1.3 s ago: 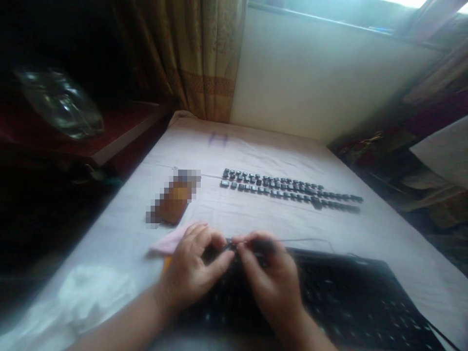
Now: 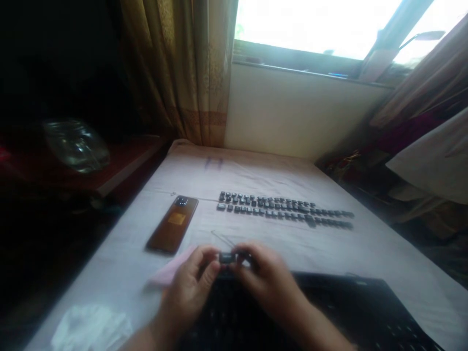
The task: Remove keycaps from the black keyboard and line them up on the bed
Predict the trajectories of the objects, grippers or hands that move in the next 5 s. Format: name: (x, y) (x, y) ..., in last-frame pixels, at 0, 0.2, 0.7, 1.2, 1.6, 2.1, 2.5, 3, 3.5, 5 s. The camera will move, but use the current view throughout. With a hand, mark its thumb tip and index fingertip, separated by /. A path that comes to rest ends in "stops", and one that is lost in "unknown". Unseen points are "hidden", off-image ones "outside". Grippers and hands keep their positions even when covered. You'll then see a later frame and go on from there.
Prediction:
wire keycap puller: (240, 253) (243, 218) (233, 213) (245, 213) (283, 217) (306, 248) (279, 277) (258, 308) (247, 302) (270, 275)
wide black keycap: (227, 257) (229, 217) (221, 215) stops
small black keycap: hidden hidden hidden hidden hidden hidden hidden hidden (223, 322) (235, 290)
left hand: (216, 260)/(220, 254) (210, 251)/(215, 248) (212, 250)/(217, 249) (212, 251)/(218, 250) (214, 252)/(218, 250) (213, 253)/(220, 251) (212, 253)/(220, 251) (213, 254)/(221, 253) (214, 254)/(222, 253) (230, 277)/(231, 269)
right hand: (236, 262)/(231, 258) (233, 223)/(232, 218) (225, 218)/(223, 214) (233, 212)/(232, 215) (270, 209)/(268, 225) (292, 241)/(284, 250) (260, 284)/(258, 277) (235, 317)/(232, 323) (227, 310)/(225, 317) (249, 274)/(248, 283)

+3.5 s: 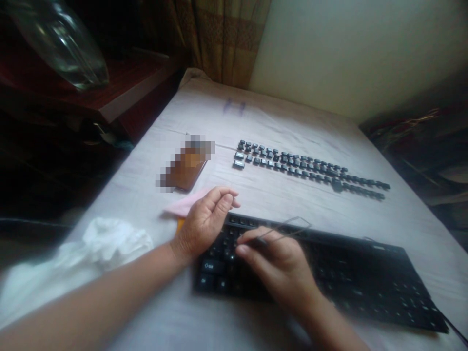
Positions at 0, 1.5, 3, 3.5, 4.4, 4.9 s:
wire keycap puller: (262, 241) (293, 222) (260, 222) (253, 222) (266, 168) (257, 166)
small black keycap: (235, 252) (250, 230) (244, 215) (240, 214) (254, 167) (247, 165)
left hand: (230, 195)/(237, 197) (245, 218)/(246, 212) (242, 220)/(246, 215) (236, 217)/(242, 210) (232, 202)/(233, 188) (233, 204)/(235, 190)
right hand: (239, 243)/(237, 248) (269, 217)/(265, 225) (253, 224)/(248, 217) (250, 219)/(241, 208) (256, 169)/(254, 164) (248, 170)/(246, 163)

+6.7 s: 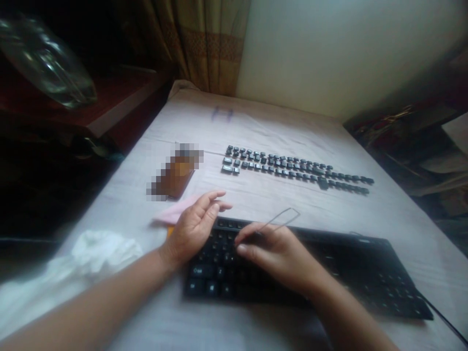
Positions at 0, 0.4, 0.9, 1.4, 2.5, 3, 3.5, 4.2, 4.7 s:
wire keycap puller: (256, 235) (246, 234) (242, 237) (253, 234) (272, 220) (262, 232) (262, 237) (268, 178) (252, 174)
small black keycap: hidden hidden hidden hidden hidden (235, 235) (239, 234) (251, 176) (243, 173)
left hand: (218, 204)/(225, 194) (218, 204)/(225, 193) (220, 206)/(225, 194) (220, 207)/(227, 196) (206, 264)/(215, 262) (229, 233)/(236, 232) (229, 234)/(240, 228) (217, 213)/(224, 202) (214, 213)/(223, 206)
right hand: (237, 248)/(234, 246) (233, 248)/(231, 250) (230, 249)/(228, 251) (238, 240)/(239, 241) (254, 225)/(254, 224) (237, 242)/(229, 230) (242, 240)/(231, 241) (254, 180)/(252, 178) (245, 176)/(242, 172)

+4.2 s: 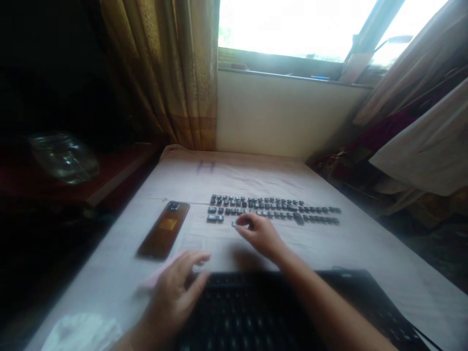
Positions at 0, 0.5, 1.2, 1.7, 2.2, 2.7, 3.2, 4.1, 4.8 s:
wire keycap puller: (249, 224) (237, 220) (236, 220) (236, 222) (253, 221) (242, 228) (244, 230) (243, 232) (238, 220)
right hand: (237, 228)/(236, 226) (231, 222)/(228, 220) (232, 222)/(227, 219) (231, 222)/(228, 220) (245, 220)/(240, 223) (235, 231)/(234, 231) (236, 233)/(231, 228) (236, 236)/(233, 234) (231, 222)/(230, 217)

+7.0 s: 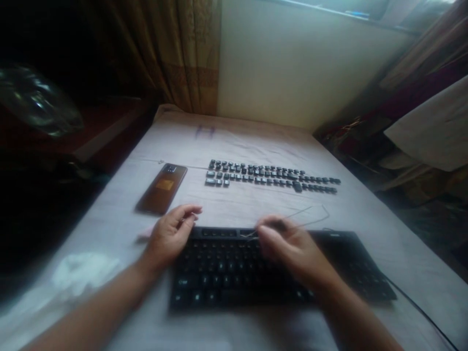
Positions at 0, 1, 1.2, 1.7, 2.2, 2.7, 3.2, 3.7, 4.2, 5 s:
wire keycap puller: (276, 226) (239, 259) (239, 258) (241, 258) (244, 263) (244, 259) (255, 240) (255, 239) (253, 240) (240, 241)
small black keycap: hidden hidden hidden hidden hidden (215, 266) (219, 252) (225, 244) (222, 245) (217, 237)
left hand: (193, 215)/(200, 210) (196, 220)/(204, 213) (196, 221)/(204, 213) (197, 221)/(205, 214) (198, 221)/(206, 214) (198, 223)/(208, 217) (198, 223)/(209, 217) (226, 258)/(226, 245) (218, 252)/(218, 249) (215, 242)/(217, 235)
right hand: (256, 227)/(256, 233) (226, 269)/(221, 273) (226, 268)/(220, 273) (227, 260)/(220, 265) (227, 266)/(221, 272) (228, 264)/(220, 268) (239, 245)/(231, 247) (240, 242)/(228, 243) (238, 242)/(229, 236) (222, 243)/(219, 236)

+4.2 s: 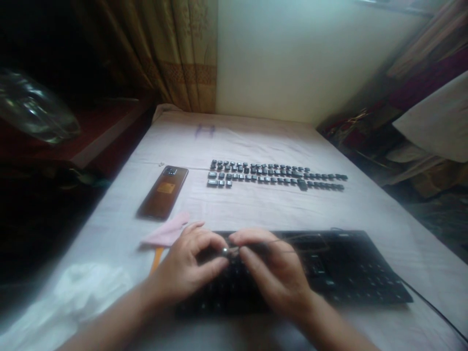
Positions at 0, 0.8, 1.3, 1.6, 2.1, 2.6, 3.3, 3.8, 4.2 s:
wire keycap puller: (261, 248) (247, 247) (239, 241) (255, 193) (247, 185) (246, 185) (280, 178) (322, 240) (306, 233)
small black keycap: (227, 252) (222, 243) (222, 238) (240, 190) (236, 185) stops
left hand: (224, 257)/(223, 254) (220, 247)/(222, 240) (216, 245)/(222, 231) (209, 236)/(211, 217) (205, 231)/(209, 217) (205, 231)/(210, 218) (205, 225)/(213, 217) (211, 225)/(214, 216) (214, 226)/(217, 218)
right hand: (245, 249)/(235, 244) (227, 249)/(225, 242) (229, 241)/(221, 236) (244, 195)/(240, 192) (239, 187)/(236, 184) (239, 187)/(236, 182) (271, 175)/(259, 186) (325, 228)/(290, 244) (290, 238)/(277, 227)

